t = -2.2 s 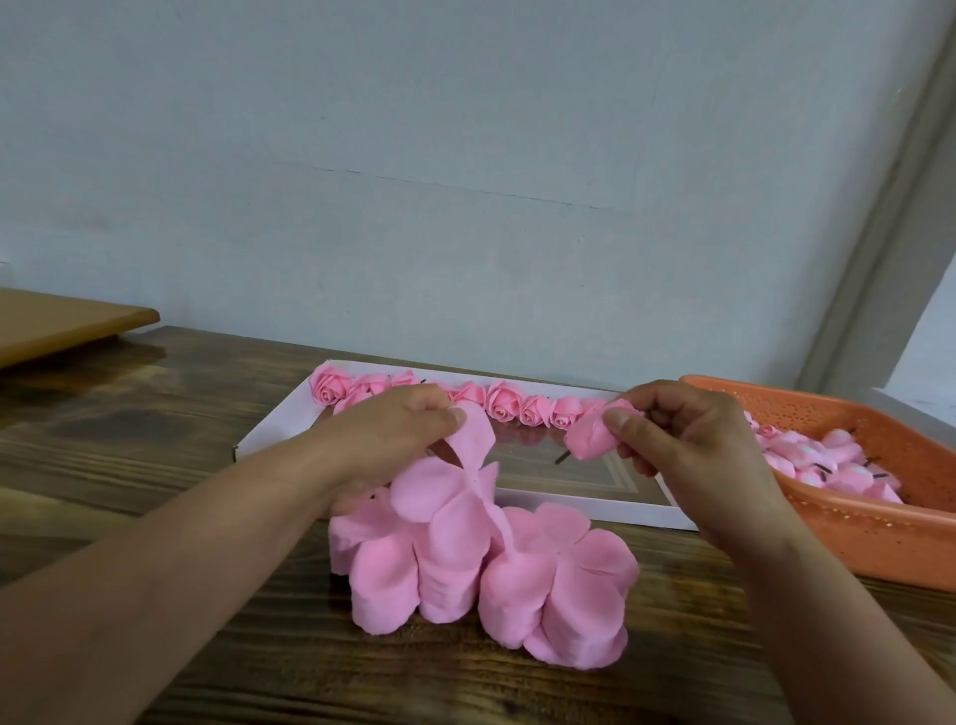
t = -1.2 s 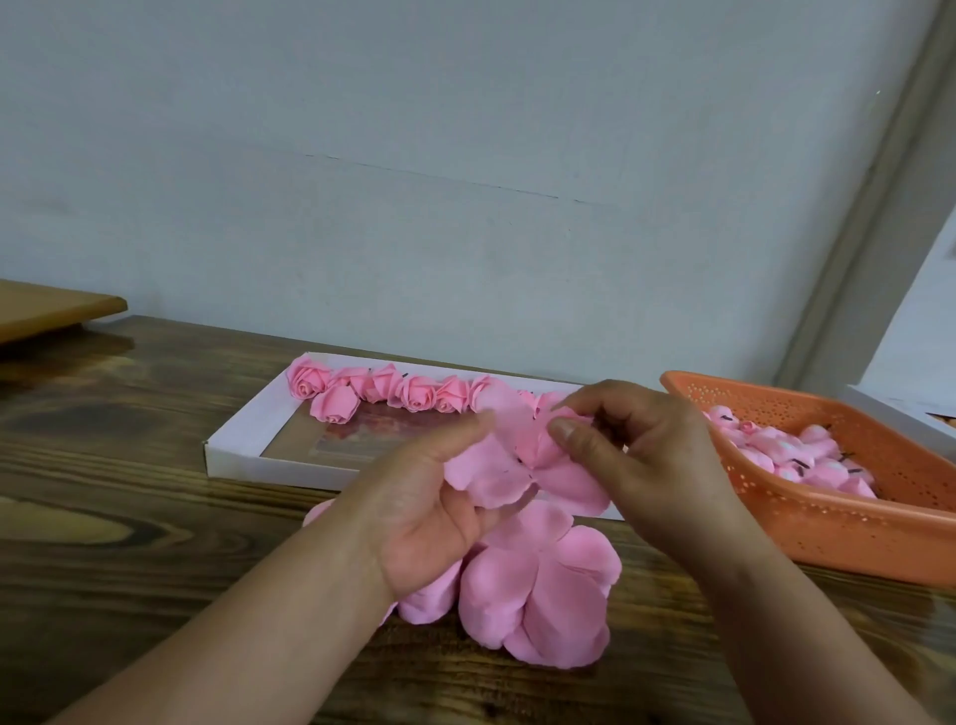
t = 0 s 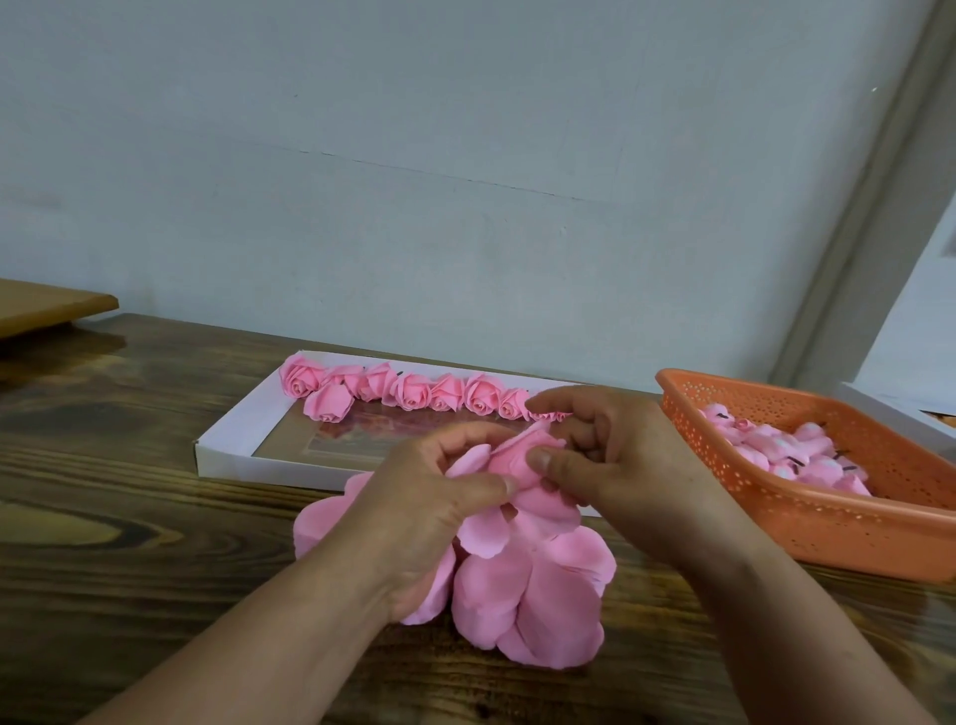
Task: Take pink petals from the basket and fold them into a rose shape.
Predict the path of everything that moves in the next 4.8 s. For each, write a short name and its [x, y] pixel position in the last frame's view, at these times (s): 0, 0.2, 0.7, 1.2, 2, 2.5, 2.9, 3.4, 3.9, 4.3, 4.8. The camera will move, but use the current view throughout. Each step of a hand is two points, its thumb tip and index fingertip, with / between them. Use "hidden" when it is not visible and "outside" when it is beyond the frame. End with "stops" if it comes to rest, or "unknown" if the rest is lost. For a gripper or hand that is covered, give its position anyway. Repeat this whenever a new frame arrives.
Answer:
pink foam rose bud with stem: [523, 462] [522, 466] [522, 470] [523, 466] [524, 484] [523, 486] [532, 465] [531, 487] [528, 468] [506, 503] [500, 511]
pink five-petal foam sheet: [511, 492] [509, 496] [507, 501] [507, 475] [528, 511] [521, 504] [516, 487] [518, 506] [504, 477] [510, 522] [509, 534]
left hand: [525, 490]/[540, 439] [526, 482]/[534, 440] [522, 477]/[533, 459] [507, 473]/[519, 464] [507, 463]/[532, 509] [513, 420]/[541, 472] [489, 485]/[512, 490] [533, 495]/[544, 503] [517, 488]/[517, 475] [475, 457]/[515, 487] [484, 411]/[560, 524]
right hand: [526, 458]/[517, 409] [521, 451]/[520, 453] [522, 454]/[521, 455] [535, 441]/[515, 447] [521, 459]/[504, 442] [524, 465]/[530, 466] [539, 452]/[548, 455] [526, 463]/[534, 467] [542, 445]/[546, 455] [499, 478]/[500, 487] [490, 490]/[487, 492]

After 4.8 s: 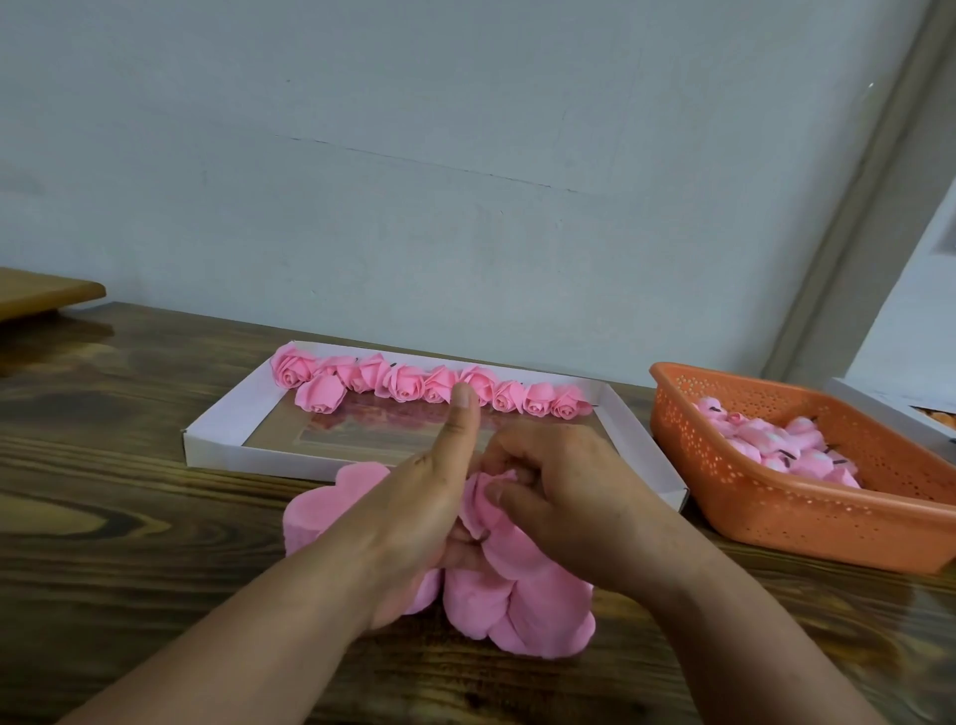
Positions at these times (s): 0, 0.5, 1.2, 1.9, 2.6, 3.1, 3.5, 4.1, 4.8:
pink foam rose bud with stem: [493, 501] [491, 500] [526, 425] [514, 444] [511, 452] [518, 446] [517, 447] [514, 464] [536, 446]
pink five-petal foam sheet: [502, 523] [500, 524] [496, 445] [500, 468] [506, 483] [513, 479] [514, 478] [499, 496] [536, 459]
left hand: [477, 398]/[553, 514] [472, 374]/[551, 425] [493, 456]/[509, 445] [489, 424]/[521, 430] [478, 402]/[509, 442] [508, 454]/[527, 443] [515, 449]/[535, 424] [511, 446]/[547, 429] [538, 497]/[564, 392]
right hand: [483, 479]/[480, 482] [481, 474]/[475, 474] [533, 406]/[537, 421] [515, 420]/[514, 428] [502, 429]/[498, 443] [513, 429]/[515, 444] [516, 427]/[518, 442] [520, 429]/[524, 441] [541, 409]/[549, 422]

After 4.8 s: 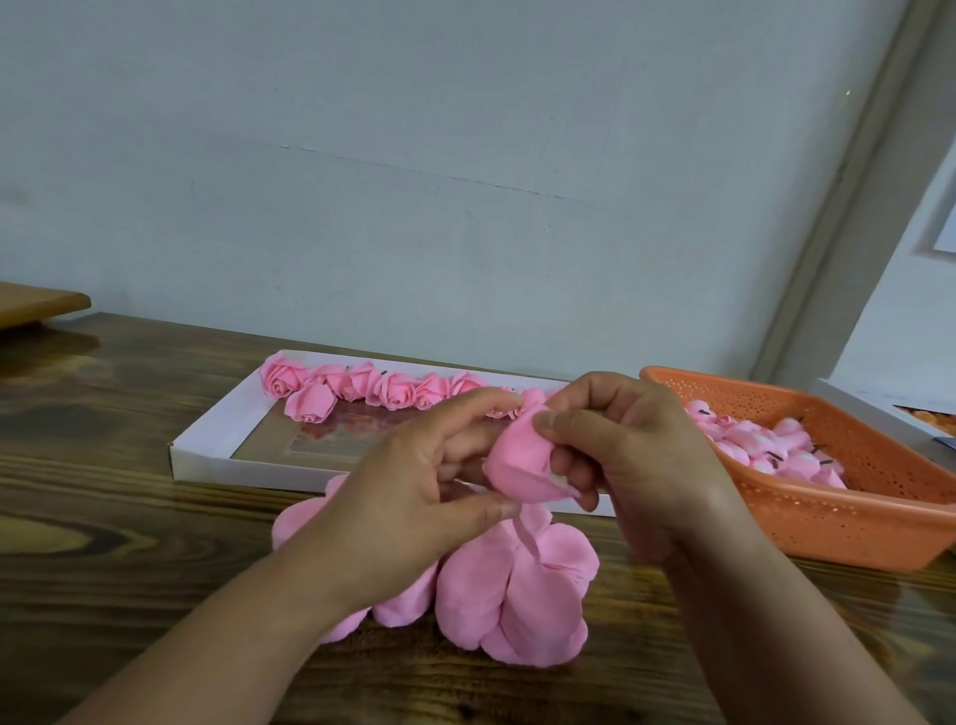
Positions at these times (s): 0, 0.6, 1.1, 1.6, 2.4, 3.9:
pink foam rose bud with stem: [524, 454] [514, 471] [497, 479] [507, 483] [513, 465] [509, 479]
pink five-petal foam sheet: [524, 468] [516, 486] [501, 496] [509, 498] [515, 487] [494, 516]
left hand: [528, 505]/[550, 401] [508, 458]/[505, 476] [488, 438]/[502, 444] [503, 462]/[529, 447] [514, 468]/[529, 422] [518, 461]/[541, 469]
right hand: [529, 417]/[537, 430] [526, 434]/[532, 448] [504, 439]/[511, 458] [512, 448]/[498, 442] [512, 427]/[525, 448] [508, 446]/[530, 466]

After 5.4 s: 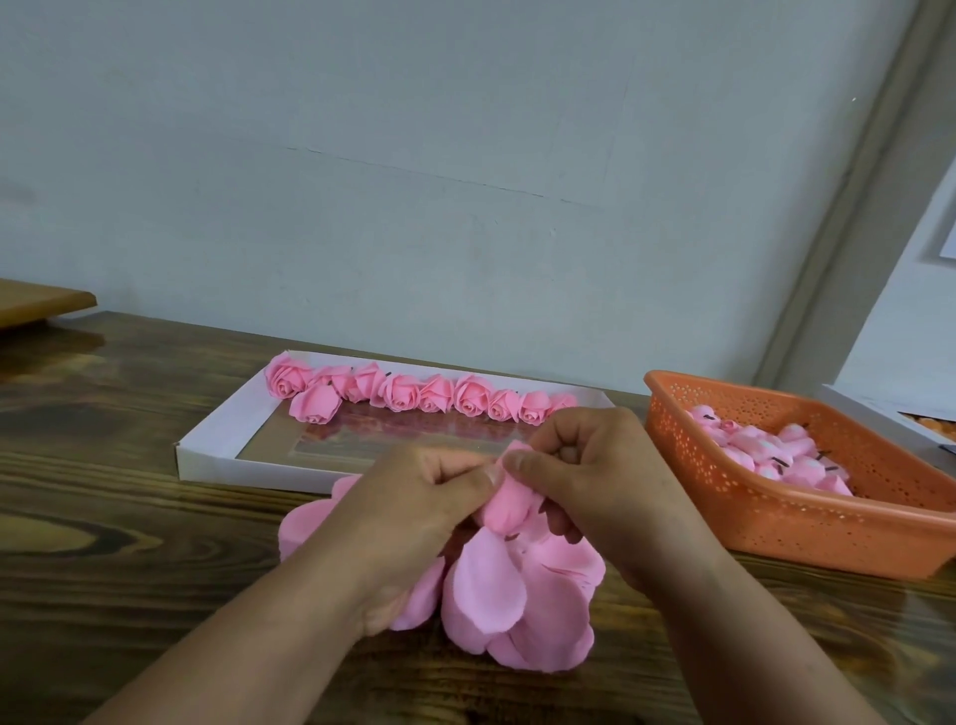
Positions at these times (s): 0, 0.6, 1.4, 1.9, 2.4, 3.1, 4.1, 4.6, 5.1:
pink foam rose bud with stem: [509, 492] [510, 475] [514, 477] [493, 467] [480, 444] [516, 438] [514, 457] [510, 458] [496, 431]
pink five-petal foam sheet: [499, 526] [494, 514] [502, 514] [484, 509] [480, 453] [516, 438] [514, 457] [510, 458] [496, 431]
left hand: [502, 466]/[534, 481] [508, 461]/[524, 457] [516, 464]/[531, 463] [505, 474]/[504, 463] [502, 469]/[500, 447] [491, 419]/[522, 428] [511, 449]/[542, 444] [499, 438]/[506, 415] [484, 427]/[508, 410]
right hand: [506, 450]/[523, 475] [537, 477]/[516, 475] [516, 445]/[537, 464] [513, 430]/[509, 451] [454, 502]/[446, 485] [495, 448]/[500, 440] [518, 439]/[499, 416] [506, 441]/[492, 419] [585, 378]/[570, 372]

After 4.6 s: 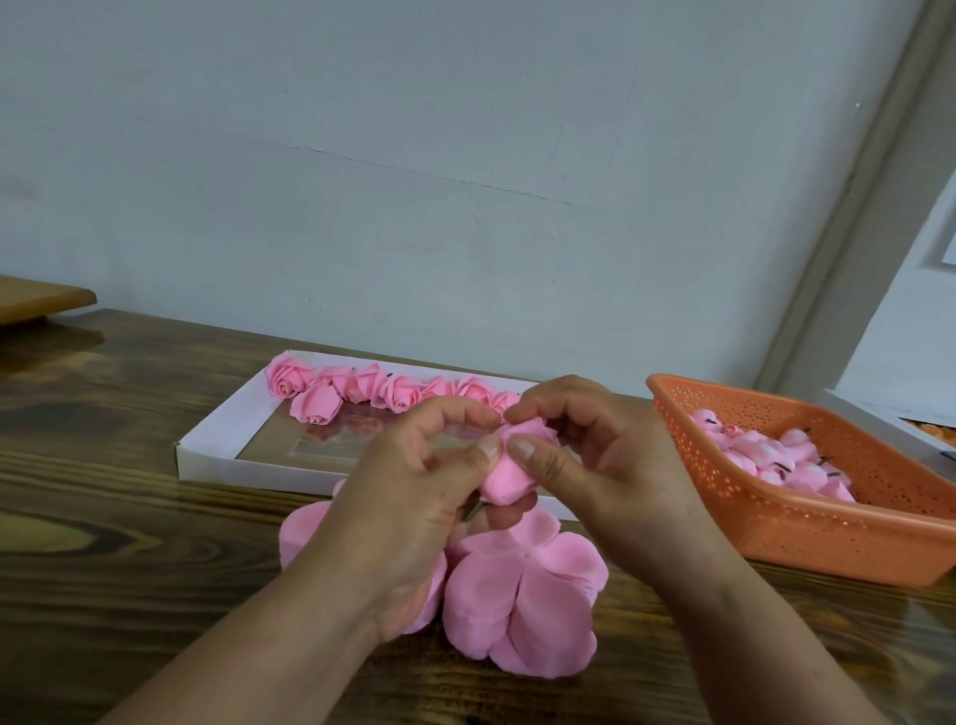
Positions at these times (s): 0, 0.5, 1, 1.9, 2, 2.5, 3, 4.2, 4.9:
pink foam rose bud with stem: [514, 462] [500, 434] [494, 417] [518, 441] [529, 453] [532, 534] [482, 466] [427, 452] hidden
pink five-petal foam sheet: [514, 462] [500, 434] [494, 417] [518, 441] [529, 453] [532, 534] [482, 466] [427, 452] hidden
left hand: [503, 441]/[510, 418] [488, 430]/[512, 413] [481, 420]/[496, 407] [503, 452]/[529, 429] [512, 464]/[533, 437] unknown
right hand: [510, 444]/[497, 422] [591, 382]/[576, 375] [486, 443]/[511, 407] [533, 439]/[519, 386] [545, 448]/[515, 398] [561, 512]/[539, 498] [530, 447]/[514, 421] [423, 498]/[438, 459] [550, 413]/[568, 373]

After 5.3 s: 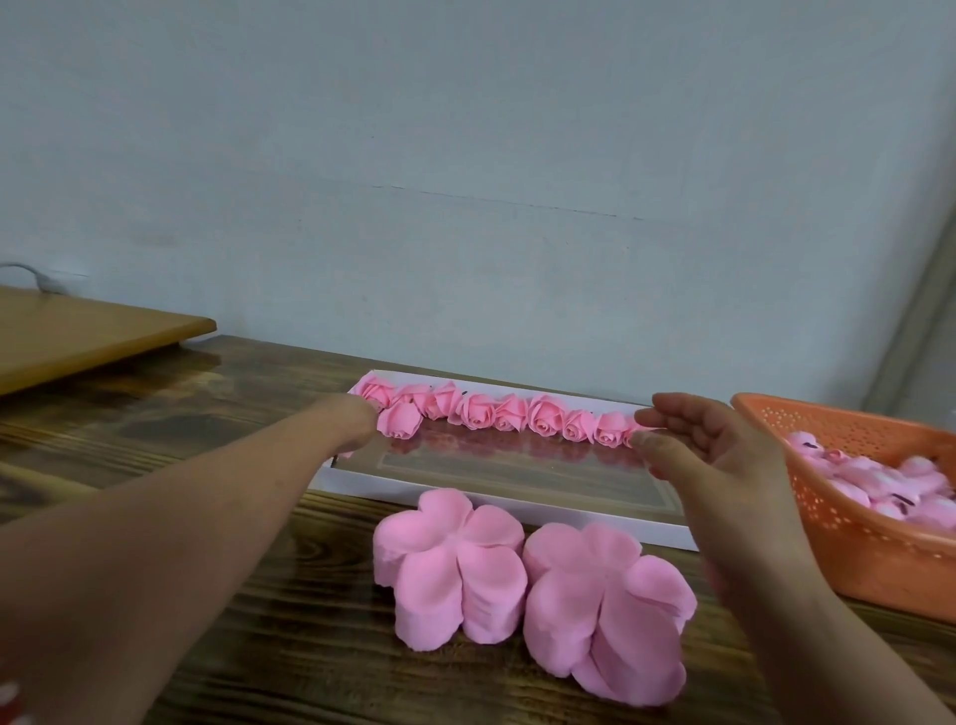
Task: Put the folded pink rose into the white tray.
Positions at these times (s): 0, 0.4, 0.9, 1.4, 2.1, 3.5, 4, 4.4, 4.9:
small pink foam bud: hidden hidden hidden hidden hidden [869, 438] [886, 444] [884, 448] [893, 445]
left hand: [344, 421]/[349, 397] [378, 445]/[324, 419] [414, 435]/[359, 409] [434, 447]/[374, 413] [447, 520]/[468, 498] [435, 515]/[435, 526] [464, 495]/[487, 489] [460, 503]/[475, 512] [468, 474]/[456, 482]
right hand: [631, 435]/[646, 394] [633, 435]/[647, 400] [632, 437]/[638, 405] [868, 374]/[871, 364] [862, 496]/[875, 490] [883, 453]/[878, 461] [892, 461]/[899, 478] [893, 476]/[903, 489] [875, 476]/[903, 479]

